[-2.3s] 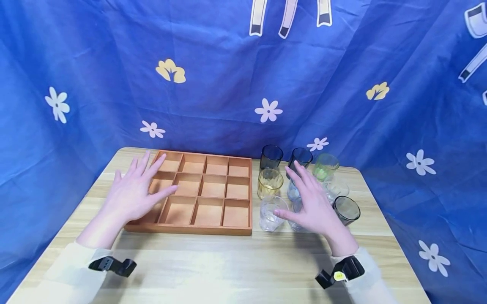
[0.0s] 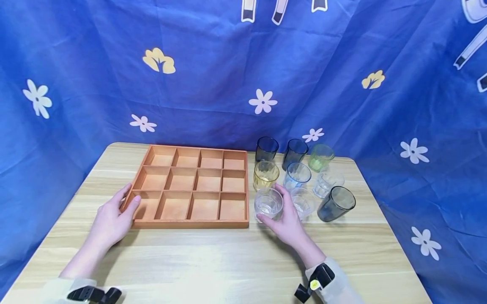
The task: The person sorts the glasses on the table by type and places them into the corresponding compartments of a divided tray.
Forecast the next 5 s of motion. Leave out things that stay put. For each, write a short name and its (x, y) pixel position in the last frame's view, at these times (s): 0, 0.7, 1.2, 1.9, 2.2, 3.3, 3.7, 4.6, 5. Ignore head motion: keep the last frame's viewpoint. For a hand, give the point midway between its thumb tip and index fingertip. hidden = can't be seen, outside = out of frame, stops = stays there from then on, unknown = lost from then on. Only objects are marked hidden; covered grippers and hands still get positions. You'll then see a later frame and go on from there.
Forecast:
clear short glass: (268, 205) (267, 205) (267, 204) (267, 193) (264, 185) (243, 161) (237, 157) (212, 147) (202, 145)
right hand: (254, 201) (251, 203) (252, 203) (250, 191) (246, 184) (228, 157) (223, 152) (197, 139) (186, 139)

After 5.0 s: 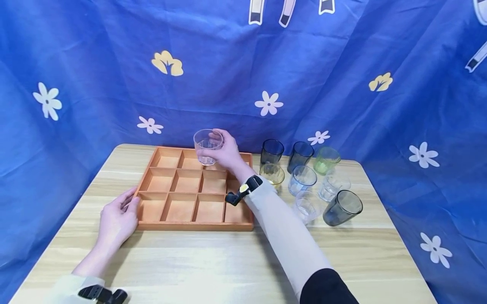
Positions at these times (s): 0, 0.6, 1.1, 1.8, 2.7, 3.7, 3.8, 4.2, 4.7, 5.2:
clear short glass: (208, 147) (195, 150) (193, 151) (192, 155) stops
right hand: (192, 140) (179, 143) (177, 144) (177, 150) (179, 151) (208, 154) (212, 156) (233, 158) (256, 165) (277, 172)

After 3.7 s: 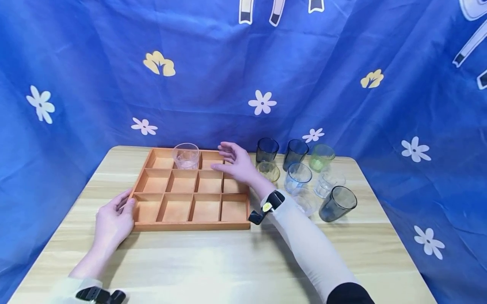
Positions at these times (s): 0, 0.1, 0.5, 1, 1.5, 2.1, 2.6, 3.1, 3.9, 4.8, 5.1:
clear short glass: (305, 203) (305, 203) (305, 203) (305, 203) (305, 203) (305, 203) (305, 203) (303, 205) (304, 205) (299, 204) (296, 200)
right hand: (203, 154) (207, 155) (228, 157) (250, 164) (272, 170) (283, 181) (288, 189) (290, 198) (287, 202) (284, 199) (281, 197)

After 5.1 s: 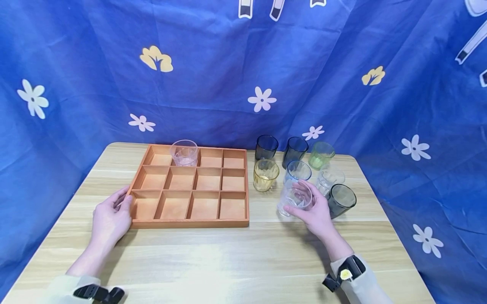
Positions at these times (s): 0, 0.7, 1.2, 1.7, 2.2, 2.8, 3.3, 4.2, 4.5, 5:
clear short glass: (294, 199) (282, 183) (269, 176) (261, 167) (250, 156) (232, 151) (225, 147) (213, 149) (211, 151) (209, 153)
right hand: (280, 195) (266, 180) (253, 174) (245, 163) (233, 151) (217, 145) (209, 140) (197, 141) (195, 145) (194, 151)

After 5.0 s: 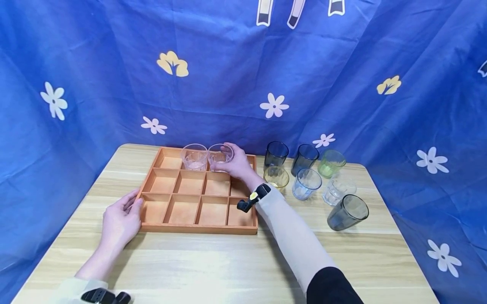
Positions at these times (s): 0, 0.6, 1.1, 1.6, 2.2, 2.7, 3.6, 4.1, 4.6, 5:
right hand: (205, 155) (205, 156) (206, 156) (214, 154) (232, 158) (253, 168) (303, 173) (330, 177) (345, 186) (343, 197)

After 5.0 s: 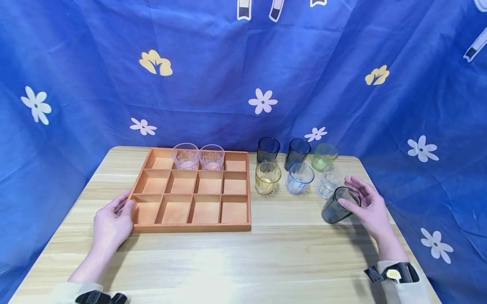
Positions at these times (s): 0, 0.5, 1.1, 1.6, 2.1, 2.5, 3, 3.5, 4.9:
tall smoky gray glass: (340, 204) (340, 205) (341, 206) (340, 206) (339, 203) (332, 201) (317, 193) (298, 183) (243, 168)
right hand: (335, 190) (335, 197) (327, 203) (326, 203) (325, 200) (318, 197) (303, 188) (282, 179) (226, 163)

